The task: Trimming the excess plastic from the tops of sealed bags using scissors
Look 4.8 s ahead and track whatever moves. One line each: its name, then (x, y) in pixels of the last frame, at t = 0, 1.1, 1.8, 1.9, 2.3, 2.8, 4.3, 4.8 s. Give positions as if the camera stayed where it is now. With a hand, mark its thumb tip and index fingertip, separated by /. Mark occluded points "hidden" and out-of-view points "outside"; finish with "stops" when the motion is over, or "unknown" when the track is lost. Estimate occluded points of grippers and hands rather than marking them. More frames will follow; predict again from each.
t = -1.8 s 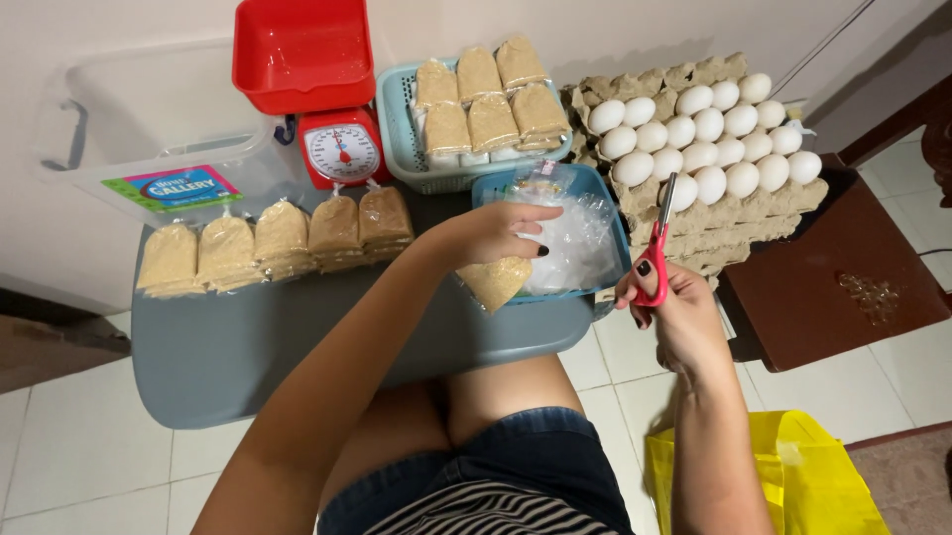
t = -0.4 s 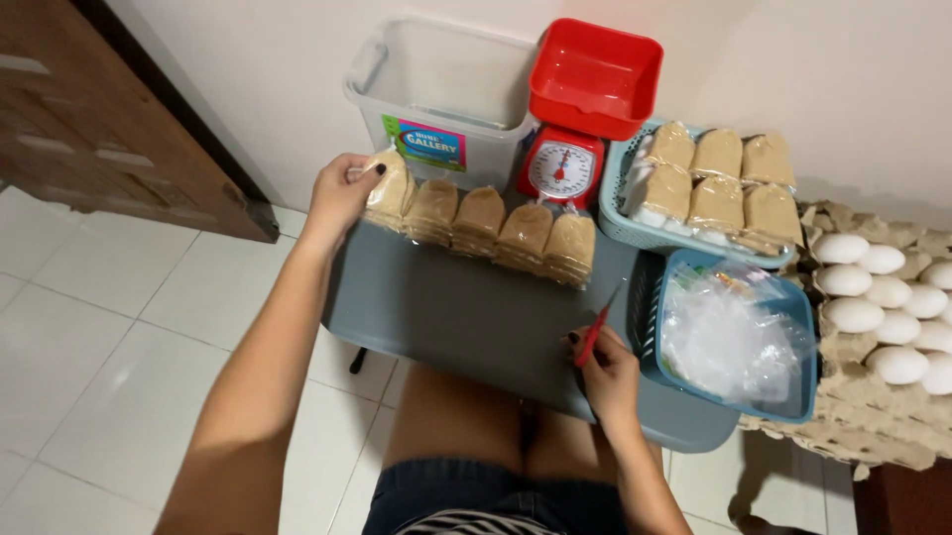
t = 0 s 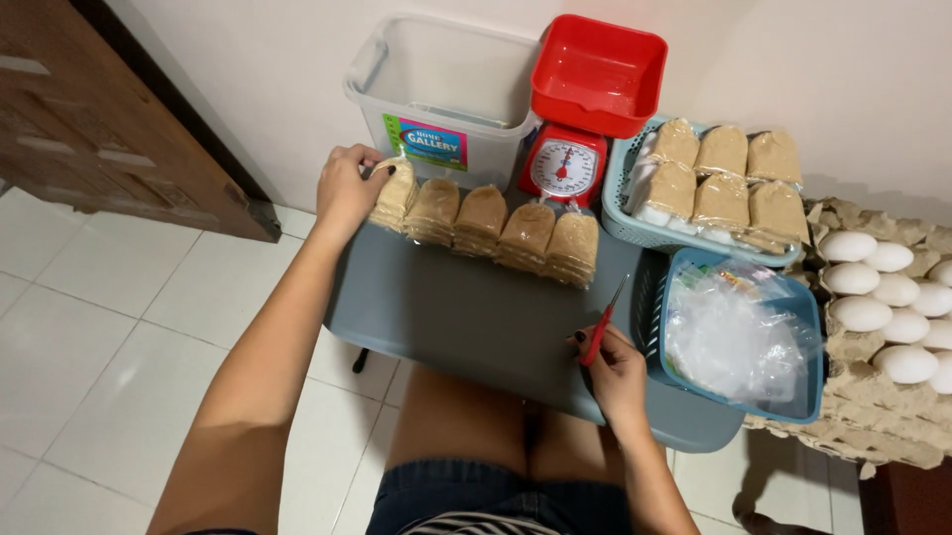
red-handled scissors: (602, 324) (595, 324) (613, 331) (608, 331) (601, 330) (625, 327) (621, 327) (618, 326)
small bag of brown sugar: (721, 202) (721, 202) (721, 202) (729, 197) (736, 192) (587, 321) (547, 372) (543, 375)
left hand: (387, 171)/(379, 161) (493, 222)/(508, 206) (717, 188)/(701, 180) (718, 187)/(707, 180) (719, 178)/(711, 157) (572, 318)/(583, 289) (571, 351)/(575, 362) (569, 354)/(566, 371)
right hand: (581, 333)/(575, 346) (578, 331)/(571, 324) (600, 330)/(592, 321) (595, 329)/(589, 316) (593, 334)/(583, 322) (582, 333)/(590, 327) (593, 325)/(597, 330) (593, 322)/(596, 325)

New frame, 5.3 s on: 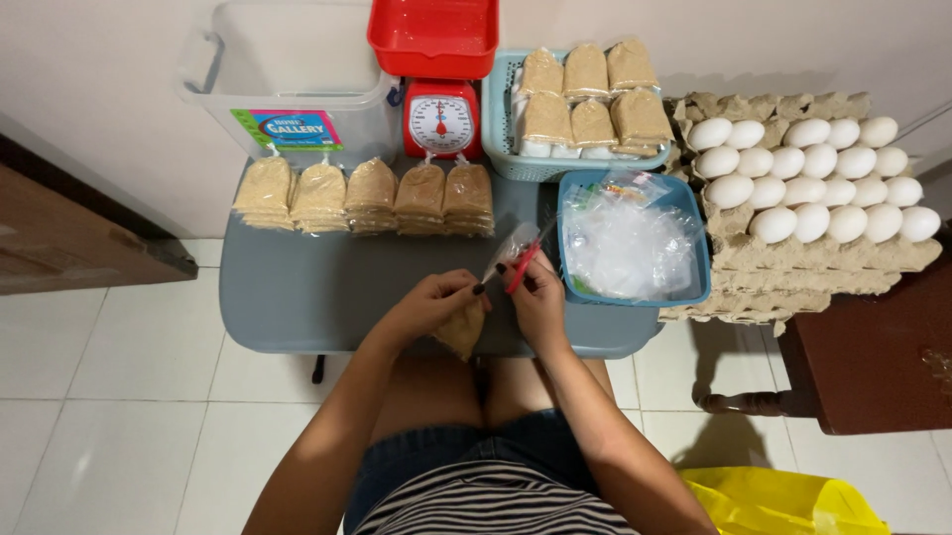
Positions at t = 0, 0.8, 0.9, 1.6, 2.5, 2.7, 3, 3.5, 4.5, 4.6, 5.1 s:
red-handled scissors: (527, 260) (514, 269) (513, 270) (628, 305) (674, 282) (678, 282) (729, 287) (714, 289) (505, 242) (499, 242) (511, 257)
small bag of brown sugar: (461, 327) (481, 279) (480, 281) (545, 278) (584, 277) (582, 273) (579, 261) (573, 268) (466, 278) (465, 276) (316, 176)
left hand: (479, 288)/(489, 304) (478, 249)/(488, 236) (480, 247)/(490, 225) (580, 244)/(618, 197) (625, 258)/(671, 229) (614, 253)/(652, 225) (620, 240)/(646, 215) (609, 237)/(647, 188) (465, 299)/(464, 271) (458, 286)/(462, 270) (306, 167)/(291, 154)
right hand: (499, 264)/(501, 266) (493, 282)/(494, 277) (491, 283)/(495, 276) (615, 331)/(627, 348) (668, 303)/(687, 338) (672, 306)/(689, 339) (717, 306)/(719, 344) (666, 313)/(665, 291) (482, 259)/(483, 251) (476, 260)/(478, 253) (493, 265)/(491, 268)

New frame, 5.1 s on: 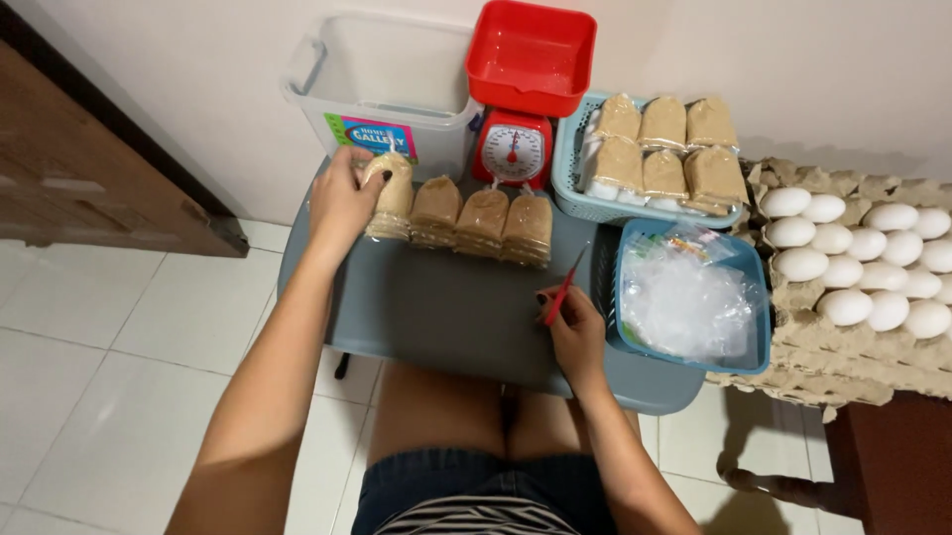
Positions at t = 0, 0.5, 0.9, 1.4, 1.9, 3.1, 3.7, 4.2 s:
red-handled scissors: (562, 291) (559, 290) (555, 294) (558, 297) (560, 294) (585, 296) (571, 298) (560, 301)
small bag of brown sugar: (711, 122) (711, 122) (711, 122) (711, 122) (717, 122) (545, 268) (529, 292) (521, 297)
left hand: (382, 174)/(369, 160) (399, 188)/(407, 171) (409, 207)/(413, 179) (572, 209)/(583, 191) (718, 106)/(718, 92) (519, 264)/(533, 235) (518, 278)/(525, 254) (519, 289)/(520, 261)

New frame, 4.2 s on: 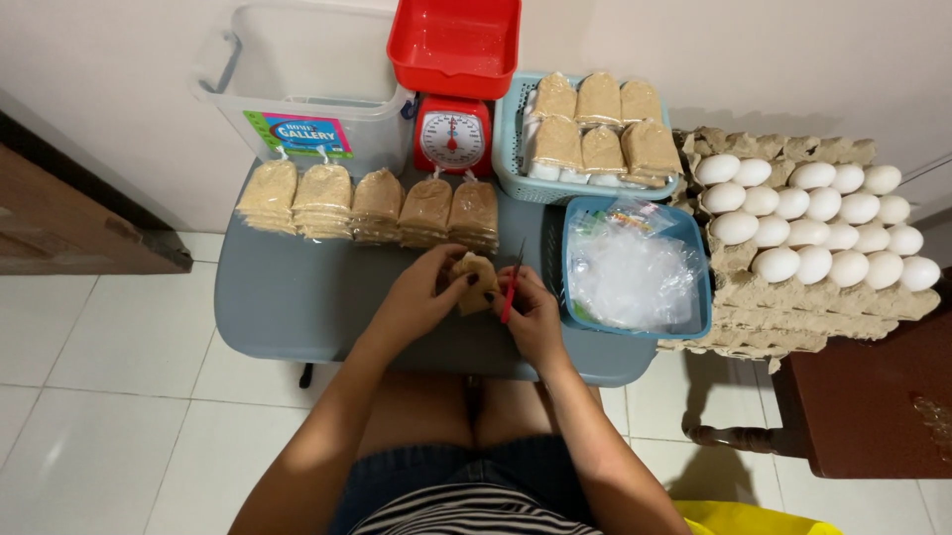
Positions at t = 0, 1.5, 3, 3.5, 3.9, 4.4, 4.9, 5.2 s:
red-handled scissors: (512, 284) (525, 280) (582, 266) (655, 258) (731, 305) (689, 354) (692, 351) (699, 344)
small bag of brown sugar: (474, 284) (481, 310) (501, 360) (549, 358) (598, 310) (601, 328) (596, 328) (587, 309)
left hand: (468, 276)/(468, 248) (489, 299)/(490, 272) (520, 343)/(528, 293) (588, 337)/(614, 292) (638, 273)/(670, 248) (659, 308)/(718, 288) (656, 314)/(719, 284) (644, 293)/(701, 258)
right hand: (488, 295)/(494, 286) (497, 286)/(499, 282) (543, 276)/(546, 283) (614, 262)/(619, 277) (686, 307)/(678, 329) (668, 383)/(673, 392) (678, 387)/(696, 410) (690, 377)/(695, 401)

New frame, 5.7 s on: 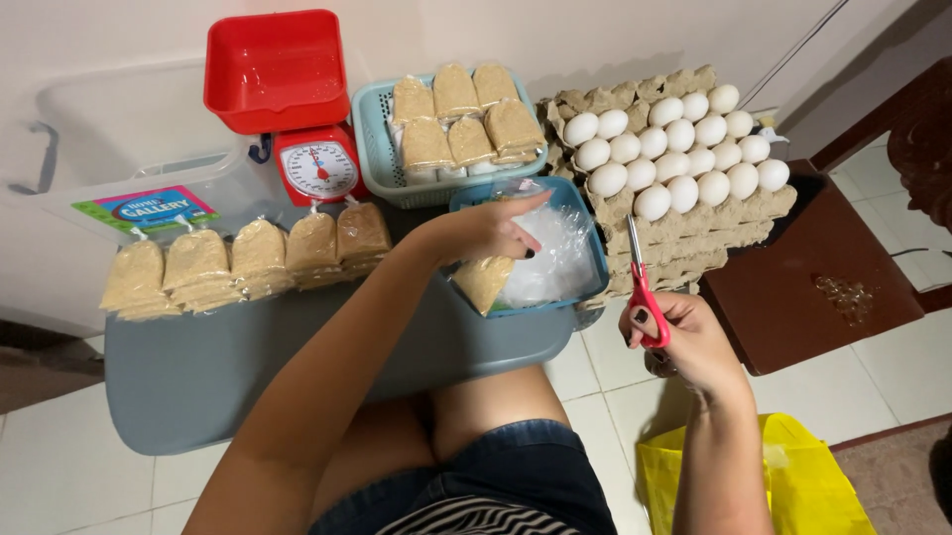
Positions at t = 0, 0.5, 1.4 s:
red-handled scissors: (641, 285) (555, 303) (411, 295)
small bag of brown sugar: (483, 281) (475, 287) (384, 327)
left hand: (522, 261)/(547, 195) (490, 232)/(481, 171) (383, 339)/(384, 333)
right hand: (624, 310)/(626, 346) (517, 337)/(533, 313) (384, 319)/(384, 307)

